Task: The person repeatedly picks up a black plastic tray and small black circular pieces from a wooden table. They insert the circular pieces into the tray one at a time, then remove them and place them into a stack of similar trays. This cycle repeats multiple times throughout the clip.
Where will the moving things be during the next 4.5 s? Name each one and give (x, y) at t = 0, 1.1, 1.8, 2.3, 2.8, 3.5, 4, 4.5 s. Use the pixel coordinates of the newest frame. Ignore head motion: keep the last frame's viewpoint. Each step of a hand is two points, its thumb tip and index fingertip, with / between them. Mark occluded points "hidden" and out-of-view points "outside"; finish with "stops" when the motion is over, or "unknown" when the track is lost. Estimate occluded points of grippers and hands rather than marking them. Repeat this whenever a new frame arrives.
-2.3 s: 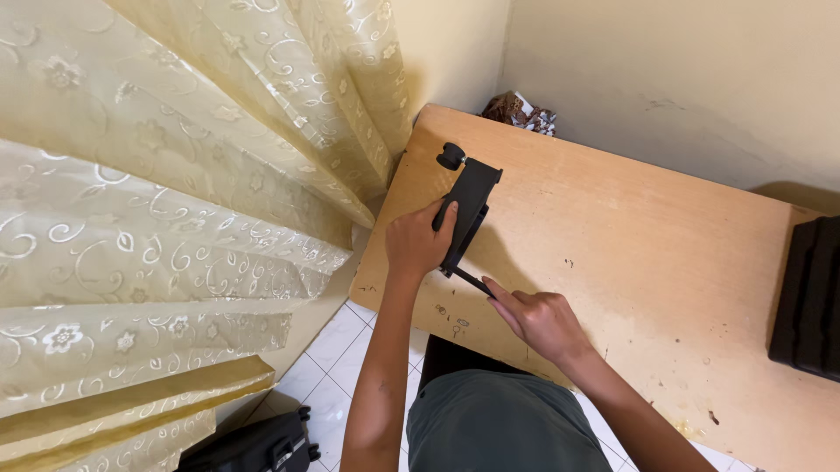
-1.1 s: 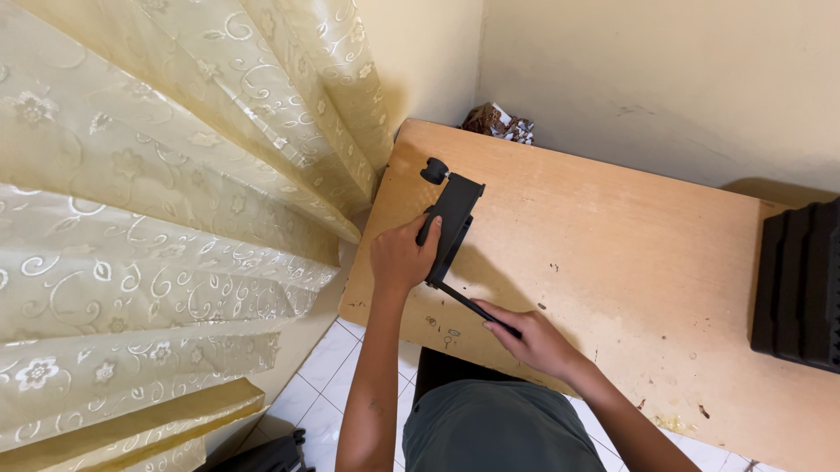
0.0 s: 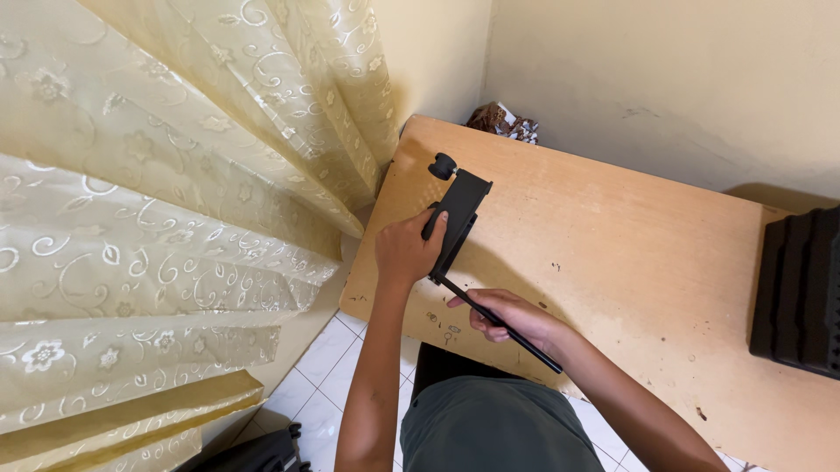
black perforated tray with casters: (455, 224) (455, 222) (457, 224) (455, 223) (450, 227) (406, 222) stops
black rod: (500, 325) (490, 310) (496, 303) (516, 307) (537, 327) (527, 338) (508, 350) (496, 382)
black caster wheel: (442, 167) (442, 166) (443, 167) (441, 167) (437, 173) (424, 170) hidden hidden
left hand: (443, 214)/(439, 214) (444, 215)/(438, 217) (445, 215)/(439, 221) (443, 215)/(438, 218) (440, 226)/(426, 204) (490, 314)/(490, 298) (473, 323)/(475, 314) (457, 353)/(460, 344)
right hand: (472, 289)/(450, 308) (465, 296)/(454, 299) (456, 290)/(448, 276) (461, 289)/(452, 270) (496, 300)/(497, 281) (504, 330)/(503, 312) (484, 342)/(482, 327) (474, 375)/(474, 361)

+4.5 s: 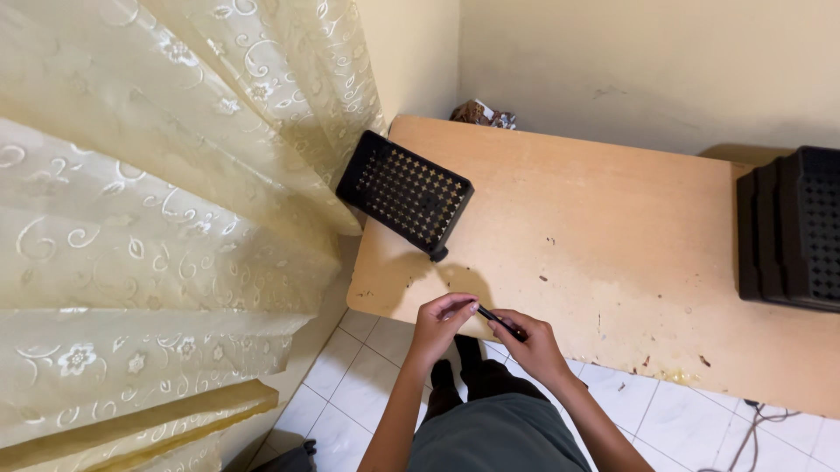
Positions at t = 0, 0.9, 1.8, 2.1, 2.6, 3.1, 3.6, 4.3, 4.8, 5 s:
black rod: (514, 330) (545, 382) (801, 416) (829, 397) outside (833, 250) (830, 249) outside hidden hidden
left hand: (474, 308)/(477, 301) (491, 332)/(495, 321) (781, 406)/(775, 391) (815, 393)/(808, 377) (803, 303)/(797, 300) (794, 289)/(783, 284) (793, 293)/(783, 291) (739, 349)/(734, 348) (662, 399)/(659, 396) (628, 401)/(625, 400)
right hand: (493, 326)/(491, 315) (560, 405)/(557, 388) (795, 464)/(784, 448) (812, 445)/(803, 431) outside (827, 288)/(824, 285) (824, 292)/(825, 286) (839, 358)/(833, 348) (717, 422)/(707, 415) (687, 424)/(676, 419)

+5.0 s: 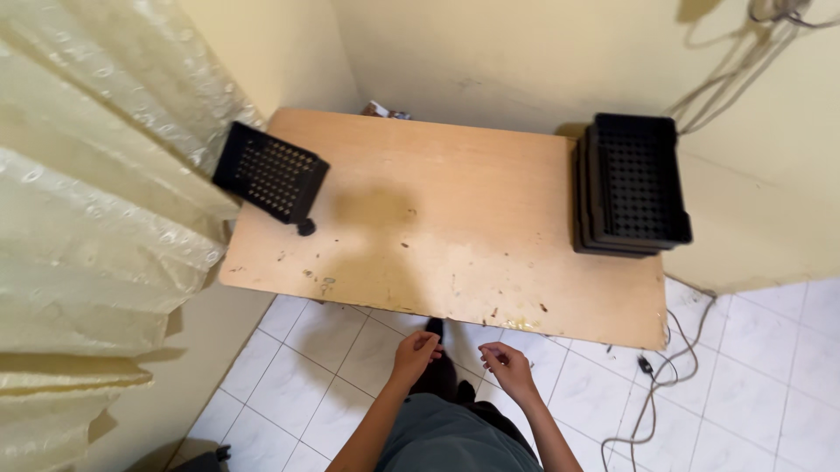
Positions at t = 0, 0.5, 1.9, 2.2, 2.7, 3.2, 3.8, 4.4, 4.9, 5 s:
black perforated tray with casters: (270, 173) (270, 173) (291, 160) (301, 154) (281, 169) (266, 187) (272, 195) (283, 201) (278, 207) (278, 207)
black caster wheel: hidden hidden hidden hidden hidden (301, 167) (301, 167) (311, 172) (317, 166) (315, 160)
black caster wheel: hidden hidden hidden hidden (246, 115) (229, 137) (238, 136) (245, 137) (239, 143) (239, 143)
left hand: (437, 336)/(439, 337) (344, 303)/(349, 305) (276, 191)/(269, 181) (288, 190)/(280, 177) (263, 196)/(284, 199) (224, 180)/(259, 182) (249, 173)/(261, 175) (252, 176)/(259, 176) (226, 178)/(231, 179) (223, 172)/(220, 170)
right hand: (483, 350)/(479, 348) (397, 300)/(393, 303) (338, 204)/(350, 199) (343, 190)/(359, 184) (306, 191)/(321, 170) (289, 219)/(306, 193) (318, 174)/(328, 174) (315, 180)/(307, 161) (310, 175)/(320, 155) (304, 172)/(316, 149)

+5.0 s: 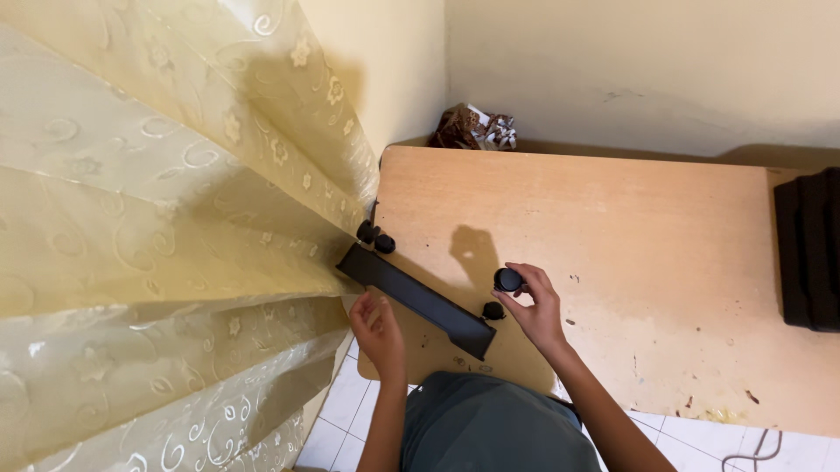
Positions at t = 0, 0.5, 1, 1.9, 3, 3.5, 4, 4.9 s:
black caster wheel: (508, 279) (503, 334) (527, 350) (733, 413) (785, 401) outside outside outside
left hand: (386, 300)/(377, 292) (494, 339)/(491, 317) (521, 355)/(521, 332) (734, 421)/(728, 392) (788, 405)/(779, 382) outside outside outside
right hand: (495, 294)/(507, 264) (494, 353)/(515, 310) (554, 364)/(549, 344) (769, 420)/(747, 429) (832, 421)/(807, 424) outside outside outside

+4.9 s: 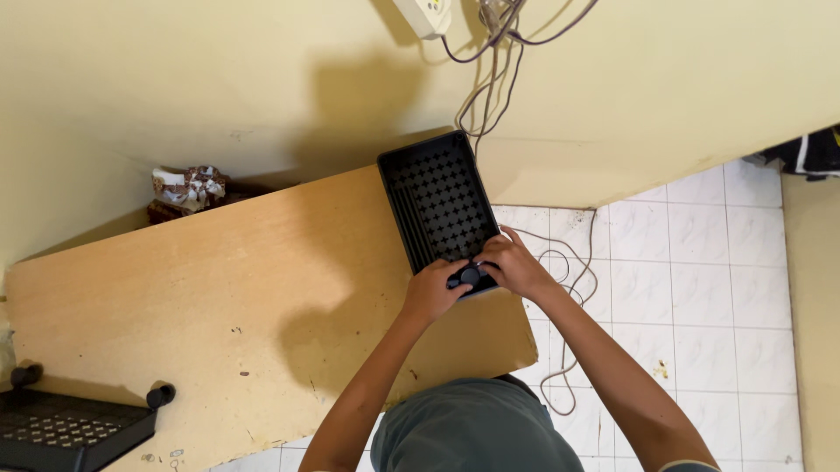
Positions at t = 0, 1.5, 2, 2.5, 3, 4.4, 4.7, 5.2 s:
black perforated tray with casters: (66, 430) (66, 430) (66, 430) (66, 430) (66, 430) (41, 382) (33, 393) (22, 424)
left hand: (469, 289)/(466, 261) (444, 311)/(441, 301) (438, 373)/(437, 365) (359, 445)/(358, 435) outside (35, 464)/(37, 448) (34, 456)/(43, 438) outside
right hand: (483, 270)/(477, 262) (523, 308)/(521, 296) (479, 384)/(474, 376) (421, 417)/(417, 414) (306, 465)/(304, 465) (70, 412)/(82, 393) (61, 433)/(75, 414) outside

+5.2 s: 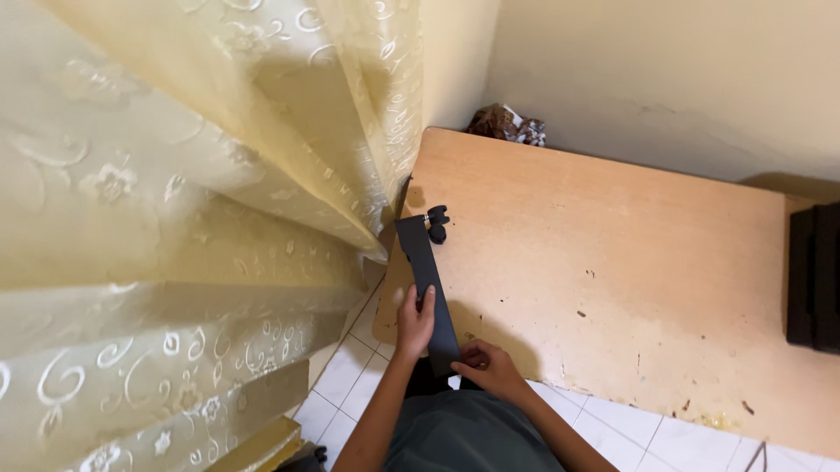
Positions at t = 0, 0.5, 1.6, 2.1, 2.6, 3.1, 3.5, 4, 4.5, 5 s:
black perforated tray with casters: (428, 294) (432, 292) (448, 277) stops
black caster wheel: (438, 215) (461, 217) (468, 215) (468, 215) (467, 215) (468, 216) (467, 215) (469, 216) (463, 212) (460, 212)
left hand: (432, 290)/(431, 290) (426, 255)/(416, 247) (450, 190)/(447, 202) (446, 192)/(443, 204) (442, 189)/(440, 203) (444, 190)/(441, 204) (445, 189)/(441, 203) (445, 191)/(441, 203) (438, 190)/(436, 203) (434, 190)/(432, 204)
right hand: (457, 367)/(463, 355) (452, 331)/(450, 330) (477, 194)/(463, 210) (470, 191)/(463, 212) (465, 191)/(462, 214) (464, 192)/(463, 215) (469, 192)/(463, 209) (467, 191)/(462, 216) (460, 187)/(459, 210) (456, 188)/(456, 211)

